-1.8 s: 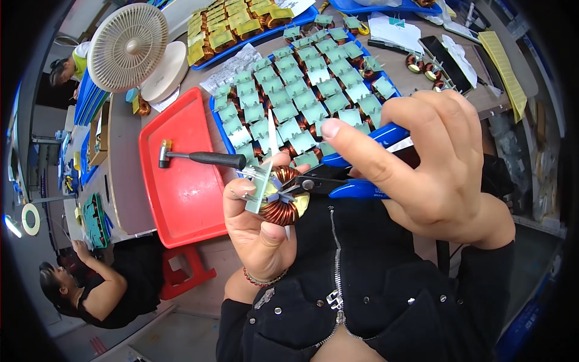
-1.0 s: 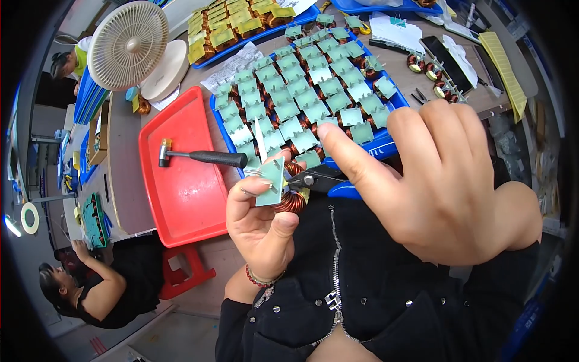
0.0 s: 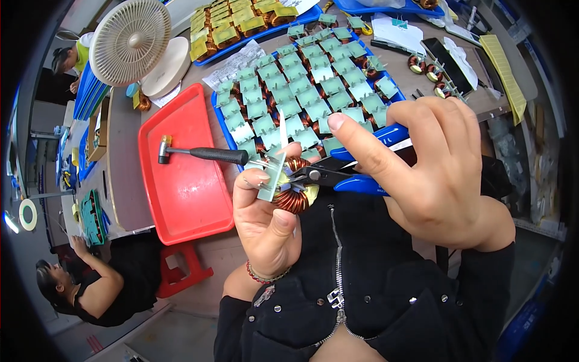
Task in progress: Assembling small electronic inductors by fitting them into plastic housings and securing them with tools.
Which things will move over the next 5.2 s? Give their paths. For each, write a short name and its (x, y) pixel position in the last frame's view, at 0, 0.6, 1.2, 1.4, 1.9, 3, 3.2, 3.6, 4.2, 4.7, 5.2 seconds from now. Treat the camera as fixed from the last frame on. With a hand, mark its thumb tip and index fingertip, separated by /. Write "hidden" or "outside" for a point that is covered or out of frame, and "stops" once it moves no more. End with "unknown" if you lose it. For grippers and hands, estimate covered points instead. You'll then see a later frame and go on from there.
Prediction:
copper coil inductor with green base: (289, 184) (289, 185) (302, 185) (275, 187) (196, 195) (194, 198) (196, 194) (196, 192) (194, 193) (183, 206) (189, 200)
blue-handled flush cutters: (353, 169) (349, 168) (358, 173) (383, 129) (421, 76) hidden hidden hidden hidden hidden (407, 88)
small mallet with black grip: (199, 152) (199, 152) (199, 152) (199, 152) (199, 152) (175, 195) (197, 207) (201, 203) (186, 189) (195, 170) (186, 168)
white pointed plastic stick: (283, 131) (292, 140) (310, 132) (281, 140) (162, 201) (167, 207) (165, 202) (166, 202) (165, 205) (153, 207) (140, 193)
left hand: (287, 218)/(264, 171) (285, 214)/(271, 169) (287, 213)/(282, 160) (263, 220)/(248, 165) (206, 193)/(182, 181) (201, 204)/(180, 191) (201, 202)/(183, 191) (202, 202)/(184, 191) (203, 200)/(180, 192) (191, 208)/(157, 192) (206, 217)/(133, 187)
right hand: (381, 160)/(349, 122) (381, 161)/(343, 123) (390, 162)/(364, 123) (413, 127)/(400, 82) (416, 84)/(425, 65) (197, 174)/(193, 155) (227, 204)/(213, 183) (235, 207)/(210, 190) (204, 185)/(183, 167) (202, 166)/(174, 153) (219, 204)/(181, 177)

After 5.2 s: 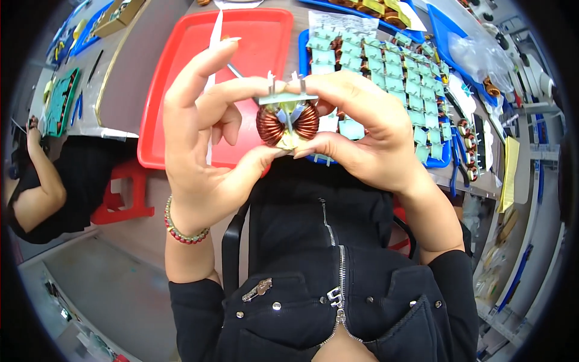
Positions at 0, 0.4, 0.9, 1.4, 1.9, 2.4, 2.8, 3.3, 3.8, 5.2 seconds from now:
copper coil inductor with green base: (288, 119) (342, 107) (378, 138) (237, 124) (225, 133) (226, 135) (223, 135) (227, 133) (232, 130) hidden
small mallet with black grip: (235, 72) (235, 72) (235, 72) (235, 72) (235, 72) (235, 72) (235, 72) (235, 72) (263, 77) (320, 70)
white pointed plastic stick: (214, 63) (330, 63) (347, 83) (295, 97) (241, 112) (240, 122) (233, 124) (222, 121) (228, 124) (236, 101)
left hand: (284, 154)/(216, 47) (375, 126)/(319, 34) (386, 179)/(375, 108) (250, 138)/(232, 115) (233, 147)/(215, 111) (230, 145)/(217, 113) (230, 142)/(217, 113) (222, 133)/(223, 128) (232, 131)/(226, 131) (230, 117)/(223, 118)
right hand: (308, 147)/(299, 85) (352, 148)/(367, 72) (355, 93)/(328, 71) (295, 97)/(300, 83) (236, 119)/(236, 108) (233, 125)/(232, 120) (224, 128)/(226, 124) (225, 131)/(220, 113) (236, 66)/(242, 60) (336, 100)/(309, 81)

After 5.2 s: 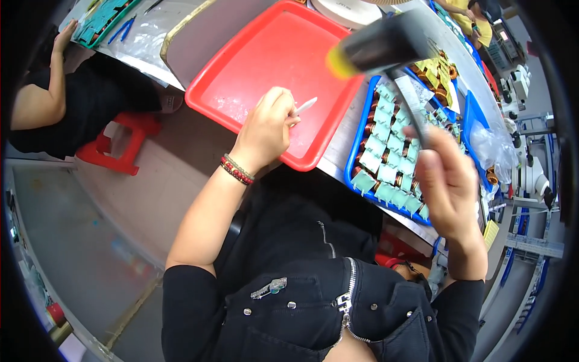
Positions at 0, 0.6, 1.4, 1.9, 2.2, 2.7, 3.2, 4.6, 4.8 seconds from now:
copper coil inductor with green base: hidden hidden (283, 114) (370, 151) (432, 201) (451, 220) (428, 240) (443, 214) (443, 214)
small mallet with black grip: (418, 127) (402, 100) (311, 78) stops
white pointed plastic stick: (305, 106) (299, 103) (323, 84) (461, 184) (450, 227) (459, 247) (439, 253) (464, 250) (460, 254)
left hand: (290, 117)/(288, 115) (288, 116)/(287, 111) (284, 129)/(283, 94) (362, 165)/(392, 109) (424, 214)/(481, 172) (456, 240)/(465, 192) (421, 246)/(442, 217) (349, 178)/(354, 159) (351, 149)/(354, 137)
right hand: (423, 153)/(407, 129) (394, 108)/(382, 95) (318, 81)/(320, 79) (431, 186)/(447, 162) (422, 221)/(453, 186) (440, 239)/(467, 221) (427, 252)/(447, 225) (457, 247)/(467, 246) (452, 249)/(463, 250)

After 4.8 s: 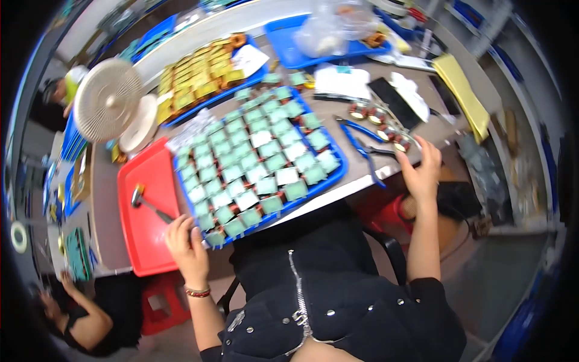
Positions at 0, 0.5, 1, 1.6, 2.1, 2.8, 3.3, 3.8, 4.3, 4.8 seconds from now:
small mallet with black grip: (160, 214) (152, 228) (141, 235) (143, 227) (145, 236) stops
white pointed plastic stick: (417, 144) (427, 154) (422, 161) hidden hidden (331, 184) hidden hidden hidden hidden
copper coil inductor with green base: (402, 143) (390, 135) (387, 133) (381, 135) (388, 138) (314, 181) (203, 200) (211, 193) (209, 182) (201, 191)
copper coil inductor with green base: (387, 132) (382, 130) (380, 129) (371, 129) (377, 132) (296, 177) (226, 191) (232, 184) (228, 182) (223, 183)
copper coil inductor with green base: (377, 116) (377, 116) (377, 116) (377, 116) (377, 116) (377, 116) (368, 110) (355, 109) (346, 110) (259, 169)
copper coil inductor with green base: (359, 110) (359, 110) (359, 110) (359, 110) (359, 110) (359, 110) (354, 110) (343, 107) (327, 107) (242, 170)
left hand: (193, 231)/(188, 223) (169, 247)/(162, 226) (154, 252)/(147, 241) (163, 211)/(157, 198) (302, 186)/(312, 174) (254, 164)/(291, 153) (205, 207)/(215, 163) (215, 184)/(224, 162) (220, 180)/(212, 165) (209, 187)/(194, 175)
right hand: (401, 152)/(415, 137) (377, 137)/(397, 123) (373, 139)/(391, 125) (372, 139)/(383, 125) (378, 139)/(388, 128) (308, 191)/(310, 162) (354, 122)/(371, 94) (344, 121)/(354, 98) (328, 122)/(338, 100) (257, 180)/(248, 154)

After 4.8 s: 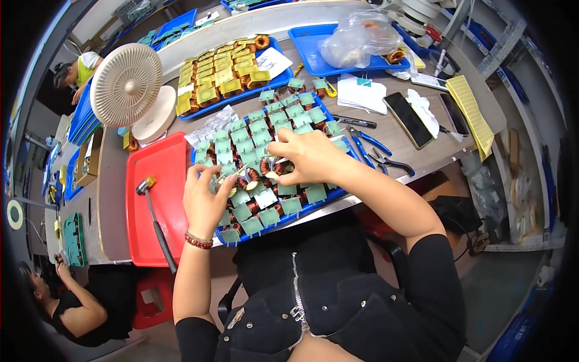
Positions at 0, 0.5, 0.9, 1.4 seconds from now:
white pointed plastic stick: hidden (334, 81) (318, 78) (284, 75)
copper coil inductor with green base: (267, 97) (267, 97) (267, 92) (251, 94)
copper coil inductor with green base: (320, 85) (322, 86) (324, 84) (241, 92)
left hand: (232, 180)/(217, 167) (263, 105)/(251, 94) (277, 99)/(272, 90) (236, 87)/(253, 88)
right hand: (283, 179)/(277, 152) (320, 89)/(339, 86) (321, 85)/(329, 78) (255, 101)/(243, 79)

